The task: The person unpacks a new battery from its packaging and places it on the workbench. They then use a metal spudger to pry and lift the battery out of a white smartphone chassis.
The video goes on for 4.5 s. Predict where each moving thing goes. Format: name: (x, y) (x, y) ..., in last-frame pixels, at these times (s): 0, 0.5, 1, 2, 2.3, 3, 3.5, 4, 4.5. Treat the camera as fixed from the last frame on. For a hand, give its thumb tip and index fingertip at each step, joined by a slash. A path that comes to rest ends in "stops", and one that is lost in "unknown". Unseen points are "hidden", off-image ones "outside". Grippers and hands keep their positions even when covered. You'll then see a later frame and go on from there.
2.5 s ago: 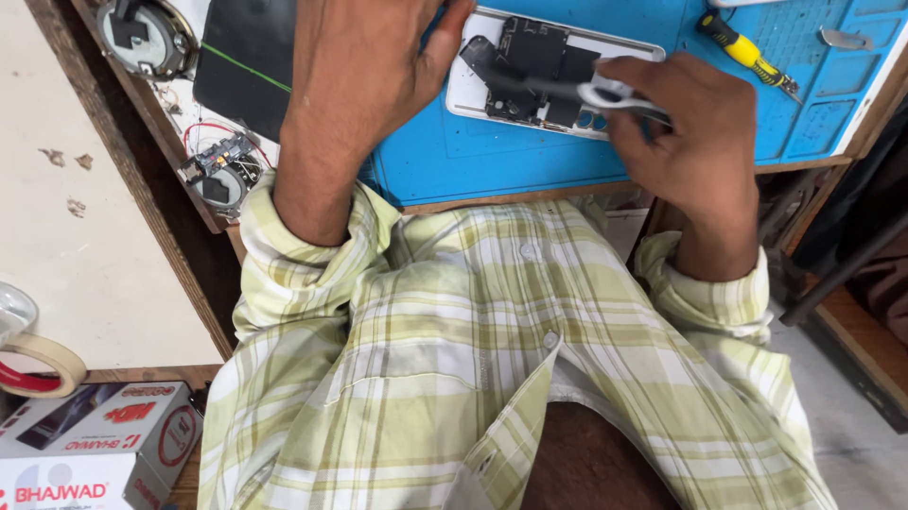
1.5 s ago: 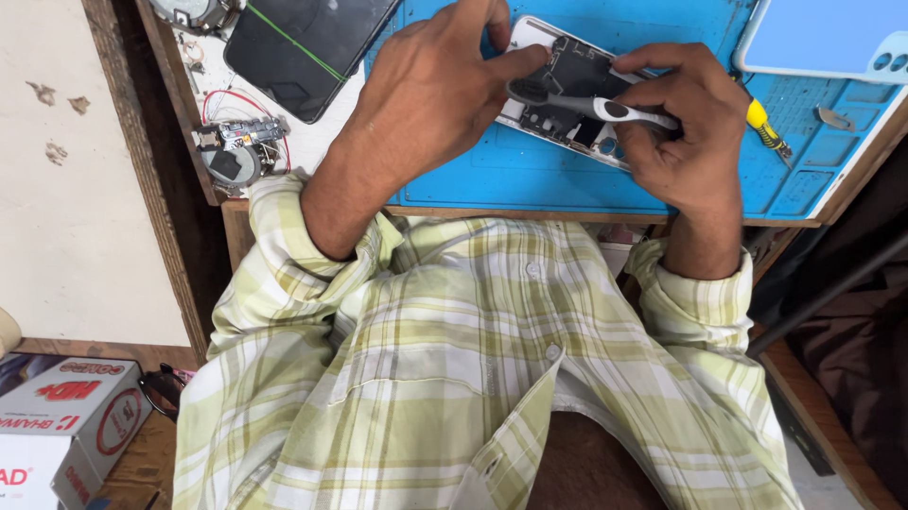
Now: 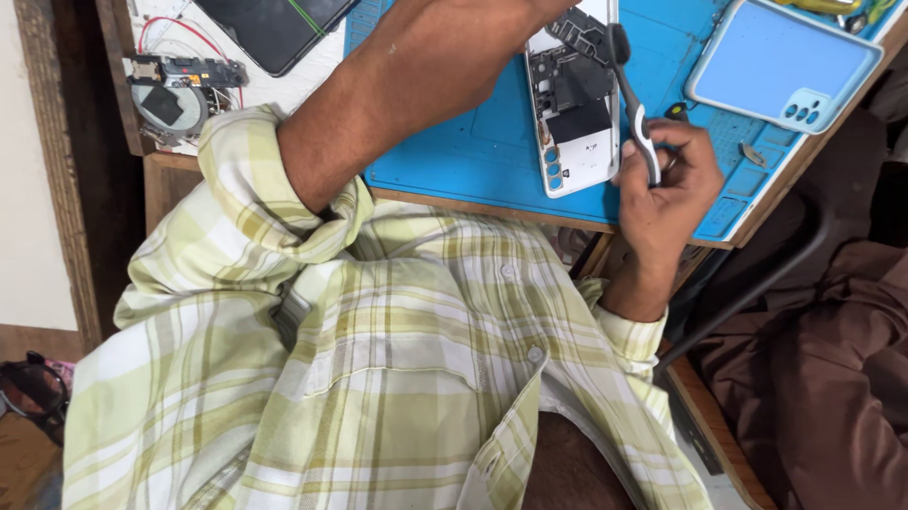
gray and white toothbrush: (633, 106) (701, 124) (676, 115) (645, 111) (637, 112) (651, 138) (632, 106) (641, 107) (632, 110)
small black speaker module: (580, 34) (575, 32) (571, 31) (563, 39) (564, 34) (553, 34) (571, 41) (578, 48) (578, 46)
right hand: (639, 143)/(655, 140) (647, 157)/(658, 152) (628, 151)/(636, 144) (606, 155)/(612, 151) (601, 156)/(606, 153) (598, 176)/(616, 172) (588, 151)/(616, 144) (596, 148)/(619, 148) (584, 149)/(610, 151)

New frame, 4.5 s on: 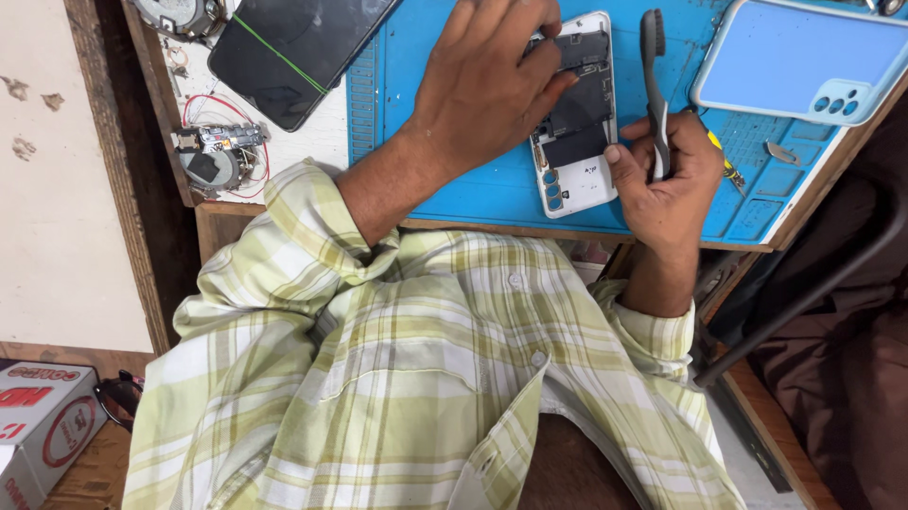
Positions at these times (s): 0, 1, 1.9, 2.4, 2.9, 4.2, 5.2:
gray and white toothbrush: (655, 99) (591, 116) (731, 117) (727, 107) (653, 138) (602, 192) (611, 23)
white smartphone chassis: (570, 116) (572, 118) (571, 116) (574, 117) (604, 118) stops
large black motherboard cover with foil flap: (573, 116) (570, 107) (630, 108) (622, 103) (591, 113) (614, 114) (614, 114)
small black speaker module: (576, 51) (594, 59) stops
left hand: (557, 84)/(535, 74) (534, 161)/(565, 43) (530, 121)/(548, 54) (550, 88)/(534, 76) unknown
right hand: (608, 144)/(635, 144) (615, 138)/(622, 126) (674, 133)/(685, 126) (654, 131)/(670, 125) (639, 146)/(647, 147) (602, 172)/(582, 147) (621, 61)/(626, 45)

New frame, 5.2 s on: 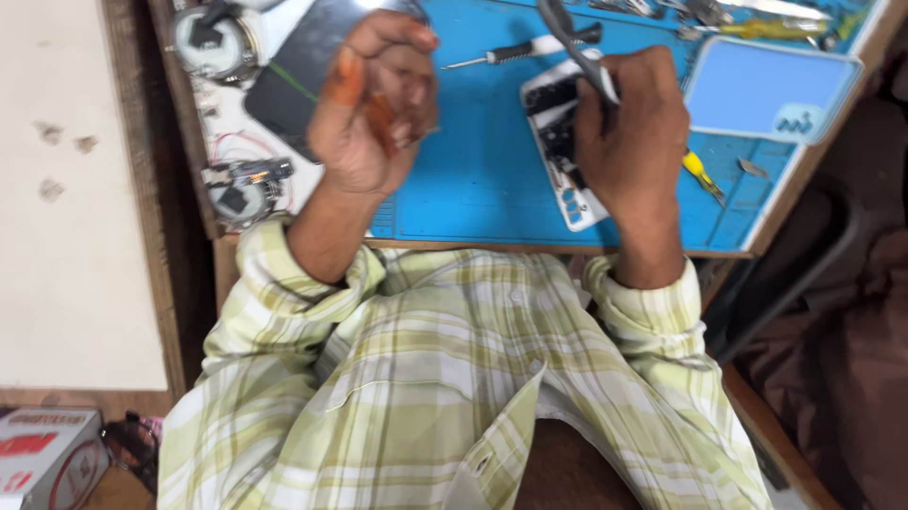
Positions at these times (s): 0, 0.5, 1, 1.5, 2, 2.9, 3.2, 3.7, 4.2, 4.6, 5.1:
gray and white toothbrush: (585, 61) (504, 109) (425, 100) (527, 169) (603, 193) (715, 228) (708, 213) (697, 214) (704, 119) (712, 113) (810, 175)
light blue phone case: (770, 91) (770, 91) (770, 91) (770, 91) (770, 91) (770, 91) (770, 91) (770, 91) (770, 91) (770, 91) (868, 65)
left hand: (336, 51)/(419, 49) (284, 48)/(390, 42) (200, 81)/(302, 46) (202, 72)/(278, 61) (250, 102)/(247, 63) (431, 86)/(433, 32) (428, 88)/(443, 46) (447, 76)/(472, 40) (480, 67)/(504, 31) (485, 69)/(510, 28) (511, 71)/(522, 27)
right hand: (595, 94)/(599, 80) (494, 119)/(499, 92) (455, 115)/(459, 95) (541, 164)/(548, 137) unknown

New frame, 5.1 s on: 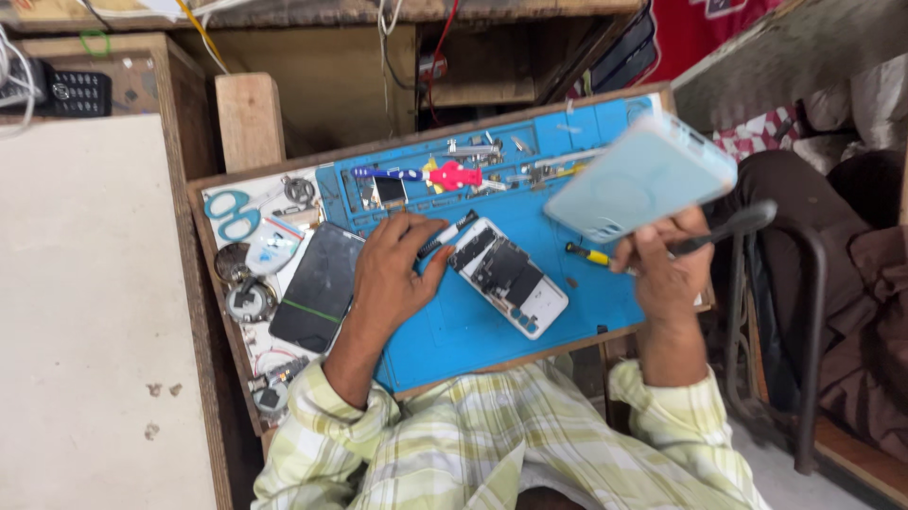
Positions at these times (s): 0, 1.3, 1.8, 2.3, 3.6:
gray and white toothbrush: (698, 241) (550, 234) (563, 229) (555, 261) (628, 200)
white smartphone chassis: (508, 278) (508, 263) (507, 265) (509, 271) (502, 258)
light blue phone case: (640, 178) (326, 191) hidden hidden hidden
left hand: (449, 253)/(444, 226) (339, 235)/(307, 212) unknown
right hand: (643, 224)/(643, 203) (551, 245)/(555, 226) (562, 245)/(565, 230) (535, 329)/(554, 249) (609, 273)/(632, 246)

